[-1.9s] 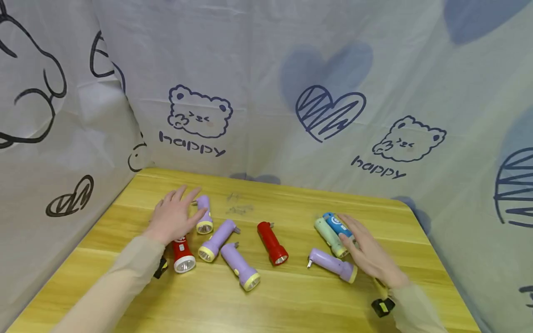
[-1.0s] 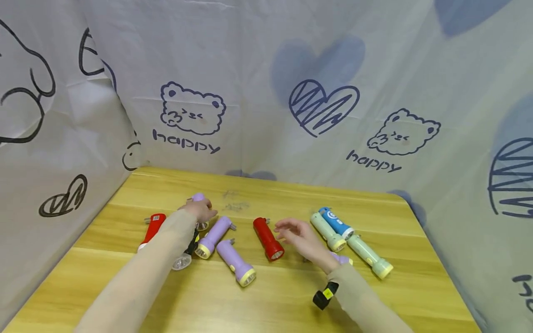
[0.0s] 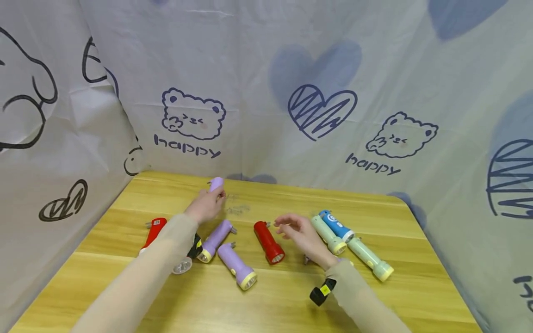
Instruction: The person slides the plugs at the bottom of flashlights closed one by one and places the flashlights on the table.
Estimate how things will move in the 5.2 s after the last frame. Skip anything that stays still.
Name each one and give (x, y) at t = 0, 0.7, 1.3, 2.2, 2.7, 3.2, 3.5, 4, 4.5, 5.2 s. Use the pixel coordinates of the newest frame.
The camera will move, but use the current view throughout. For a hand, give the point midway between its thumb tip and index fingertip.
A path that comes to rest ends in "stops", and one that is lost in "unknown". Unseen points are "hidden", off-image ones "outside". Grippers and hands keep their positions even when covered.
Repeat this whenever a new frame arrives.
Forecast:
purple flashlight: (214, 194) (240, 210) (251, 227) (250, 236) (252, 236) (254, 234) (251, 239) (252, 238) (254, 235) (255, 232)
left hand: (226, 195) (245, 206) (254, 222) (256, 231) (256, 230) (257, 229) (256, 233) (257, 232) (257, 230) (257, 228)
right hand: (275, 220) (278, 210) (262, 210) (262, 217) (262, 216) (264, 217) (262, 221) (264, 221) (266, 219) (267, 217)

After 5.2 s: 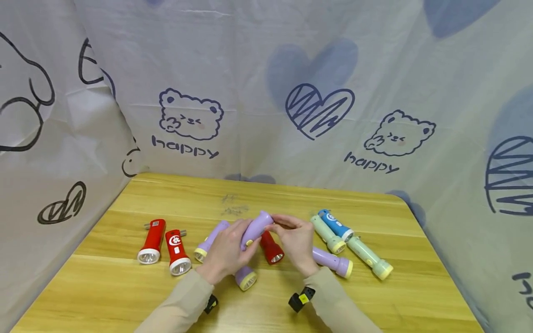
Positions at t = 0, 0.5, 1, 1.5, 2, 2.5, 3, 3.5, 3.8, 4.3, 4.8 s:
purple flashlight: (254, 232) (254, 236) (254, 240) (253, 238) (237, 203) (212, 193) (208, 205) stops
left hand: (256, 228) (257, 230) (258, 238) (253, 236) (238, 203) (216, 193) (213, 205) (212, 207) (210, 204) (210, 200) (225, 182)
right hand: (266, 217) (268, 220) (270, 222) (270, 218) (280, 213) (281, 218) (280, 223) (280, 226) (277, 227) (278, 226) (278, 215)

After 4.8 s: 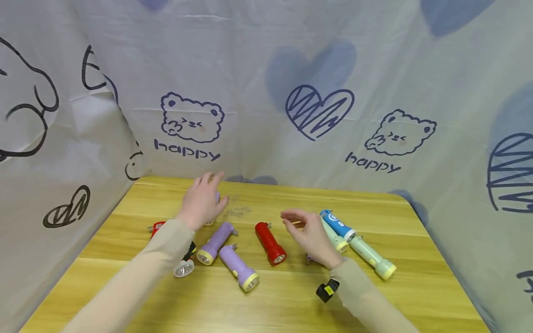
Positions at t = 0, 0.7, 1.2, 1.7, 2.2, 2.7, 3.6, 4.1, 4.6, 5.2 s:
purple flashlight: (216, 243) (216, 243) (217, 242) (220, 242) (230, 245) (233, 245) (247, 230) (248, 241) stops
purple flashlight: (239, 268) (239, 268) (239, 268) (242, 271) (249, 277) (252, 281) stops
all-red flashlight: (271, 243) (271, 243) (271, 243) (269, 242) (273, 243) (282, 246) stops
left hand: (226, 183) (223, 227) (223, 237) (226, 242) (233, 242) (234, 240) (252, 228) (253, 237) (253, 241) (252, 246)
right hand: (279, 215) (267, 235) (265, 239) (262, 248) (269, 251) (277, 252) (275, 217) (269, 216) (264, 224) (261, 224)

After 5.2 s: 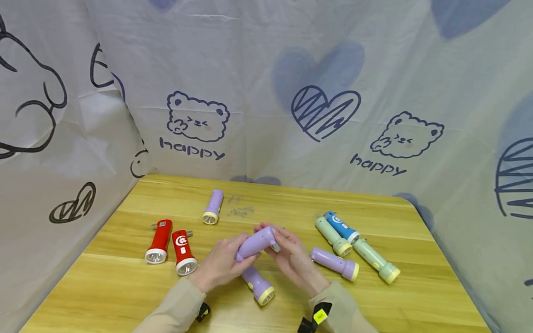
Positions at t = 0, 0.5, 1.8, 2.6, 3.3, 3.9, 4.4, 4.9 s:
left hand: (256, 246) (257, 245) (260, 246) (256, 244) (253, 240) (257, 235) (259, 238) (256, 243)

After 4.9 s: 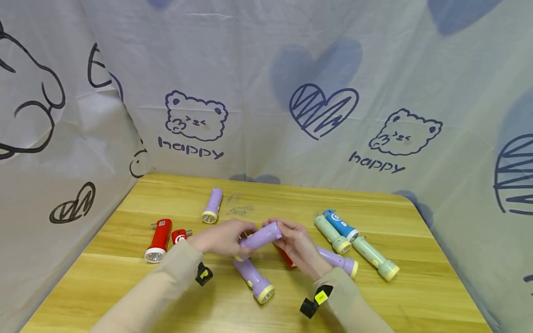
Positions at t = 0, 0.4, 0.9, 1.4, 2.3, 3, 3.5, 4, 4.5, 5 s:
purple flashlight: (259, 240) (260, 233) (259, 201) (251, 200) (242, 209) stops
left hand: (255, 241) (258, 235) (259, 204) (252, 202) (241, 201) (243, 212) (241, 205) (247, 208) (247, 224) (251, 241)
right hand: (270, 218) (286, 207) (293, 211) (294, 213) (288, 218) (287, 220) (287, 220) (286, 222) (279, 230) (276, 236)

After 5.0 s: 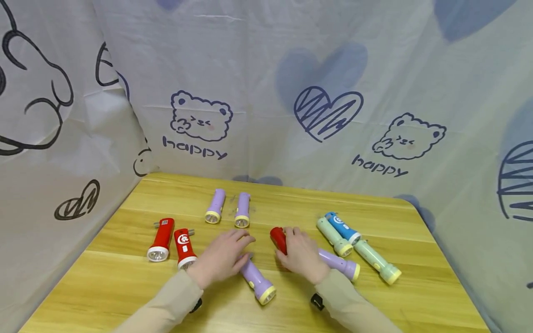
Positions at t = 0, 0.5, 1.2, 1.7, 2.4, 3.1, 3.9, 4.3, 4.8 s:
all-red flashlight: (283, 245) (282, 244) (283, 245) (284, 252) (293, 248) (292, 246) stops
left hand: (253, 242) (255, 243) (256, 242) (254, 238) (258, 228) (272, 222) (280, 226) (283, 226) (286, 228)
right hand: (278, 237) (277, 239) (279, 239) (278, 249) (283, 235) (285, 237) (284, 240) stops

